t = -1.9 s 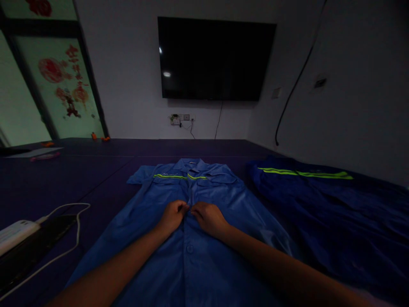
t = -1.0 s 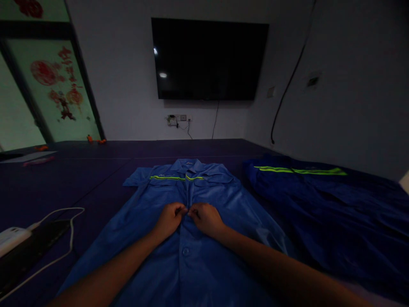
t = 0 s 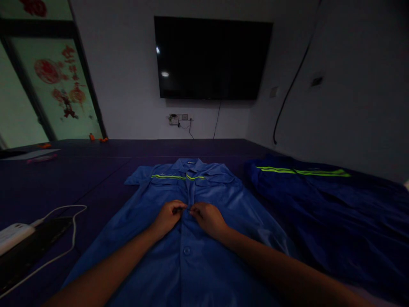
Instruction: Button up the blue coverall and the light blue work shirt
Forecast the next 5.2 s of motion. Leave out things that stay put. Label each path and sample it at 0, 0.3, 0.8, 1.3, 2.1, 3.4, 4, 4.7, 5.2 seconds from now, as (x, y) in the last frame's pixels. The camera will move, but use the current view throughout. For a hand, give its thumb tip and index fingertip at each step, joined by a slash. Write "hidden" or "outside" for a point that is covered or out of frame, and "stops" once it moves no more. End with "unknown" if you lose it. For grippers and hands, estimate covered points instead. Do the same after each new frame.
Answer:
left hand: (183, 212)/(191, 209) (183, 213)/(191, 210) (185, 215)/(192, 217) (185, 214)/(191, 217) (185, 216)/(190, 215) (189, 217)/(189, 217) (189, 216)/(190, 215) (187, 217)/(191, 215) (185, 214)/(189, 214)
right hand: (192, 213)/(189, 215) (192, 213)/(188, 214) (193, 213)/(190, 216) (193, 213)/(191, 215) (194, 212)/(190, 213) (196, 217)/(191, 216) (193, 216)/(191, 211) (195, 216)/(193, 212) (199, 211)/(196, 208)

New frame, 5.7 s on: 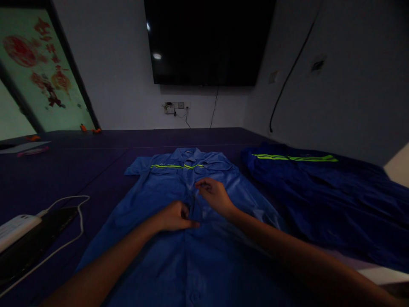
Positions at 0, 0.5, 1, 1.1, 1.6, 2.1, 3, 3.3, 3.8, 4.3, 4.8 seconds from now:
left hand: (199, 226)/(185, 226) (191, 229)/(184, 233) (190, 226)/(183, 230) (191, 224)/(182, 230) (190, 223)/(183, 230) (191, 224)/(183, 231) (191, 227)/(182, 232) (192, 227)/(182, 231) (187, 240)/(184, 235) (186, 236)/(185, 236) (183, 235)/(187, 235)
right hand: (199, 189)/(195, 186) (191, 244)/(190, 233) (193, 233)/(191, 234) (194, 233)/(191, 233) (192, 237)/(189, 233) (196, 234)/(193, 238) (194, 235)/(191, 236) stops

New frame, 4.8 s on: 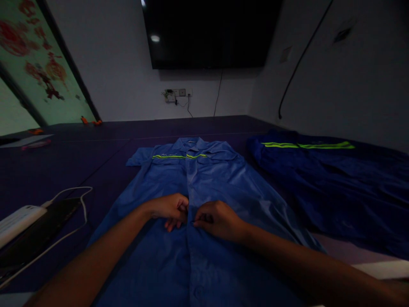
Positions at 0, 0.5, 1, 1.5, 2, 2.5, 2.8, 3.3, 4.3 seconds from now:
left hand: (186, 225)/(190, 225) (188, 224)/(190, 224) (191, 227)/(190, 224) (194, 227)/(191, 223) (201, 231)/(193, 225) (191, 227)/(189, 226) (188, 233)/(194, 225) (189, 232)/(195, 226) (192, 228)/(192, 222)
right hand: (196, 226)/(196, 225) (198, 224)/(195, 226) (198, 223)/(196, 225) (199, 222)/(196, 225) (197, 225)/(196, 226) (197, 228)/(187, 220) (199, 226)/(191, 228) (199, 229)/(196, 230) (202, 224)/(195, 223)

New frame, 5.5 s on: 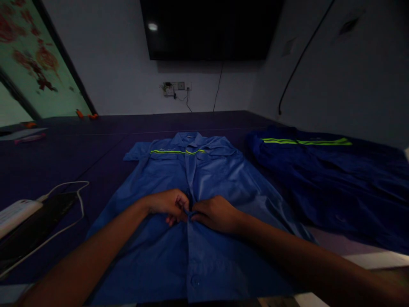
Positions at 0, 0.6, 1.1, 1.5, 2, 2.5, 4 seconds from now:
left hand: (187, 224)/(187, 219) (185, 223)/(186, 220) (185, 224)/(186, 220) (188, 225)/(186, 217) (189, 218)/(190, 208) (202, 238)/(187, 235) (202, 208)/(191, 222)
right hand: (193, 220)/(194, 216) (194, 222)/(200, 221) (193, 220)/(196, 220) (195, 221)/(203, 223) (204, 209)/(209, 210) (204, 189)/(206, 191) (200, 228)/(205, 229)

